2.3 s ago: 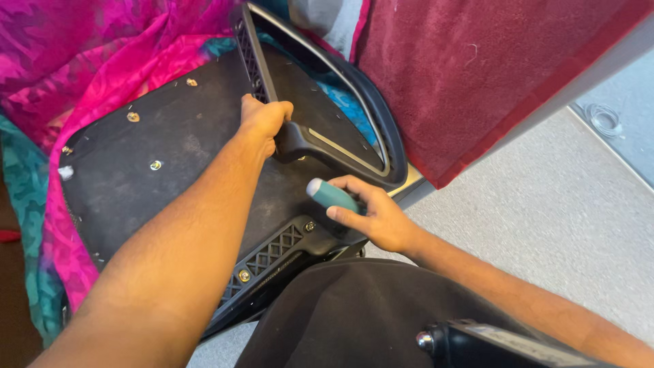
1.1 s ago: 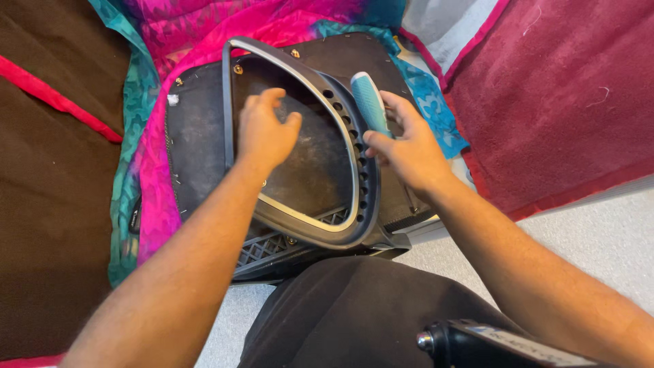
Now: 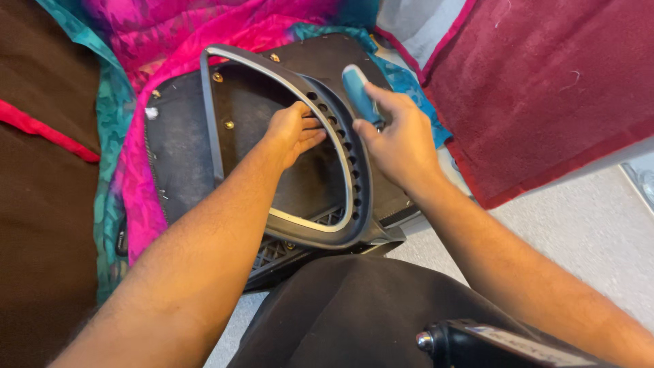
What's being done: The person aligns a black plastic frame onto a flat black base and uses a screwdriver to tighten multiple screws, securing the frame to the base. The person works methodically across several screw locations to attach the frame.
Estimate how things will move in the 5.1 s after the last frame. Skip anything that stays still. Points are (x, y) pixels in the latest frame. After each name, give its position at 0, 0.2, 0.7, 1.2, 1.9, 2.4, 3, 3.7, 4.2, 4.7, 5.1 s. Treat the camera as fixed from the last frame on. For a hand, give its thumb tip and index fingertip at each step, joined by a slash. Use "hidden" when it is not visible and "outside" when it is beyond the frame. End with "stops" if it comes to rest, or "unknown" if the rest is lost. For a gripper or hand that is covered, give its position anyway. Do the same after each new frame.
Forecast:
black plastic armrest frame: (337, 128) (336, 125) (337, 127) (339, 129) (337, 131) (330, 126) (332, 124) (289, 107) (311, 167) (319, 134) (320, 95)
teal-handled screwdriver: (368, 107) (362, 104) (393, 103) (388, 119) (392, 135) (373, 123) (381, 125) (381, 125) (381, 125) (381, 124) (391, 123)
left hand: (305, 102)/(314, 110) (301, 101)/(315, 110) (330, 118)/(327, 125) (329, 123)/(331, 127) (332, 127)/(337, 137) (216, 133)/(203, 125) (216, 140)/(204, 131) (161, 85)/(137, 68) (160, 151)/(192, 167) (210, 157)/(220, 165) (246, 145)/(239, 148)
right hand: (356, 122)/(369, 83) (354, 127)/(365, 86) (385, 114)/(399, 83) (386, 129)/(398, 108) (385, 145)/(399, 118) (378, 150)/(373, 120) (343, 138)/(338, 139) (343, 126)/(321, 95) (353, 167)/(319, 141) (385, 121)/(395, 95) (393, 137)/(401, 120)

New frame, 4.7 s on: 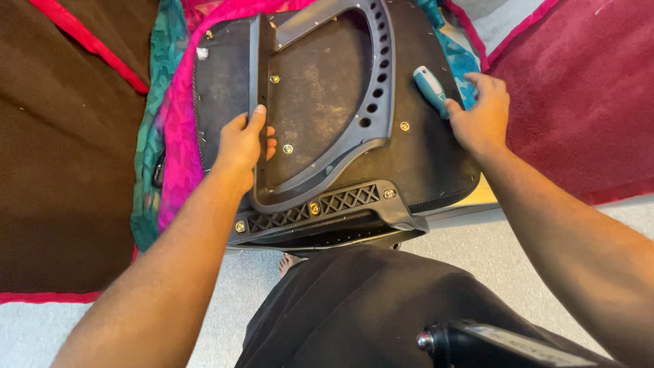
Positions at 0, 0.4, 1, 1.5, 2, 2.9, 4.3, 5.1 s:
black plastic armrest frame: (374, 104) (385, 62) (359, 41) (355, 35) (347, 26) (347, 26) (341, 17) (339, 21)
teal-handled screwdriver: (441, 105) (450, 108) (442, 107) (403, 94) (451, 46) (398, 107) (381, 98) (379, 107)
left hand: (262, 108)/(269, 119) (301, 102)/(291, 104) (316, 122)/(292, 122) (322, 118)/(300, 123) (335, 146)/(313, 108) (348, 162)/(346, 151) stops
right hand: (446, 104)/(465, 76) (447, 123)/(461, 106) (428, 121)/(434, 122) (388, 121)/(404, 101) (432, 73)/(433, 55) (375, 126)/(397, 99) (366, 120)/(409, 66) (379, 110)/(398, 70)

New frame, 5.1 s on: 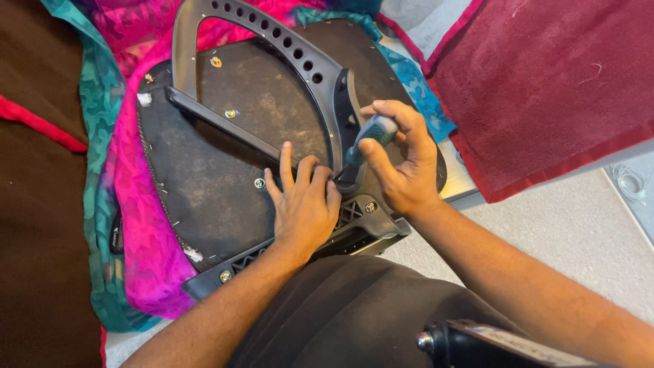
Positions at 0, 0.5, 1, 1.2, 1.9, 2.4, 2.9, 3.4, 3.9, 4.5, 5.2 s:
black plastic armrest frame: (304, 60) (300, 59) (300, 61) (301, 60) (303, 63) (303, 63) (304, 58) (312, 63) stops
teal-handled screwdriver: (366, 143) (367, 143) (373, 144) (371, 141) (361, 139) (367, 132) (348, 134) (321, 159) (339, 147) (350, 130) (365, 138)
left hand: (332, 187)/(327, 178) (332, 186)/(326, 171) (331, 187)/(322, 167) (331, 187)/(323, 166) (362, 171)/(367, 137) (365, 159)/(370, 141) (370, 167)/(360, 147) (341, 177)/(334, 152) (345, 179)/(341, 167) (361, 163)/(350, 141) (354, 183)/(352, 141)
right hand: (362, 144)/(376, 105) (370, 136)/(380, 109) (383, 132)/(391, 102) (376, 132)/(385, 100) (353, 139)/(361, 106) (375, 32)/(389, 26) (314, 111)/(309, 79) (290, 146)/(282, 139) (321, 117)/(308, 124) (342, 99)/(339, 102) (372, 130)/(372, 98)

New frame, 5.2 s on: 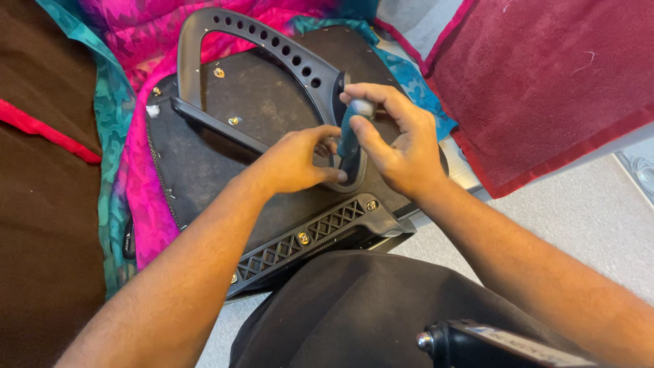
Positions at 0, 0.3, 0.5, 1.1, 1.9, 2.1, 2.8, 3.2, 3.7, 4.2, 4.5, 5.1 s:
teal-handled screwdriver: (350, 133) (355, 129) (362, 129) (366, 127) (356, 133) (357, 133) (358, 135) (363, 136) (357, 131) (360, 129) (354, 129) (363, 133)
left hand: (348, 180)/(345, 140) (326, 201)/(326, 171) (326, 197)/(328, 167) (313, 159)/(289, 165) (320, 164)/(299, 166) (324, 165)/(299, 164) (326, 166)/(299, 163) (326, 165)/(299, 162) (325, 163)/(318, 166) (321, 161)/(326, 171) stops
right hand: (356, 125)/(354, 94) (355, 129)/(357, 90) (352, 135)/(369, 90) (356, 128)/(380, 78) (352, 138)/(363, 100) (350, 133)/(364, 96) (372, 127)/(366, 103) (377, 115)/(374, 98) (366, 123)/(368, 93) (373, 115)/(377, 83) (365, 108)/(361, 89) (377, 106)/(375, 90)

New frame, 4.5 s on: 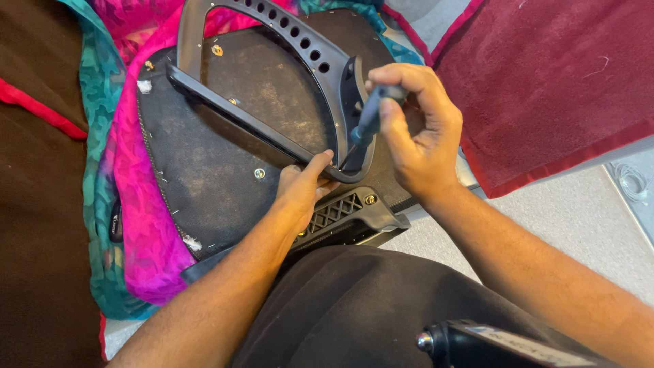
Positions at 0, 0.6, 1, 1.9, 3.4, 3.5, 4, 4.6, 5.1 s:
black plastic armrest frame: (310, 49) (308, 50) (308, 50) (307, 50) (309, 49) (306, 49) (308, 48) (303, 50) (303, 26)
teal-handled screwdriver: (369, 122) (378, 126) (382, 125) (372, 119) (388, 121) (390, 125) (388, 134) (383, 156) (360, 186)
left hand: (327, 153)/(332, 162) (326, 153)/(331, 162) (326, 152)/(330, 161) (326, 152)/(331, 161) (326, 152)/(331, 161) (326, 151)/(331, 162) (326, 154)/(332, 163) (289, 123)/(273, 139) (268, 124)/(242, 111)
right hand: (382, 100)/(379, 80) (395, 99)/(394, 82) (396, 88)/(393, 78) (379, 93)/(384, 64) (392, 98)/(404, 69) (395, 102)/(405, 82) (387, 124)/(389, 101) (380, 157)/(389, 141) (372, 197)/(372, 186)

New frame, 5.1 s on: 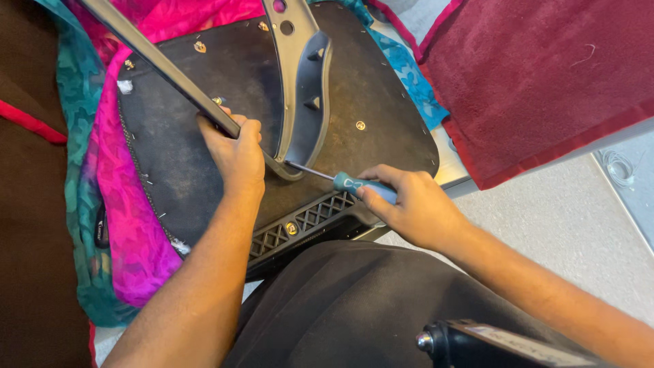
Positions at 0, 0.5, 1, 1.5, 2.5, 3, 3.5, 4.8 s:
black plastic armrest frame: (286, 20) (283, 37) (314, 24) (306, 27) (298, 35) (299, 34) (298, 33) (291, 32)
left hand: (254, 123)/(226, 110) (259, 78)/(229, 67) (246, 67)/(225, 55) (247, 79)/(221, 61) (239, 83)/(213, 71) (239, 86)/(214, 76) (236, 85)/(213, 76) (231, 87)/(202, 69)
right hand: (362, 195)/(362, 184) (351, 201)/(350, 183) (357, 196)/(349, 194) (360, 196)/(344, 196) (358, 194)/(343, 197) (357, 188)/(346, 198) (363, 203)/(354, 176) (359, 200)/(347, 168)

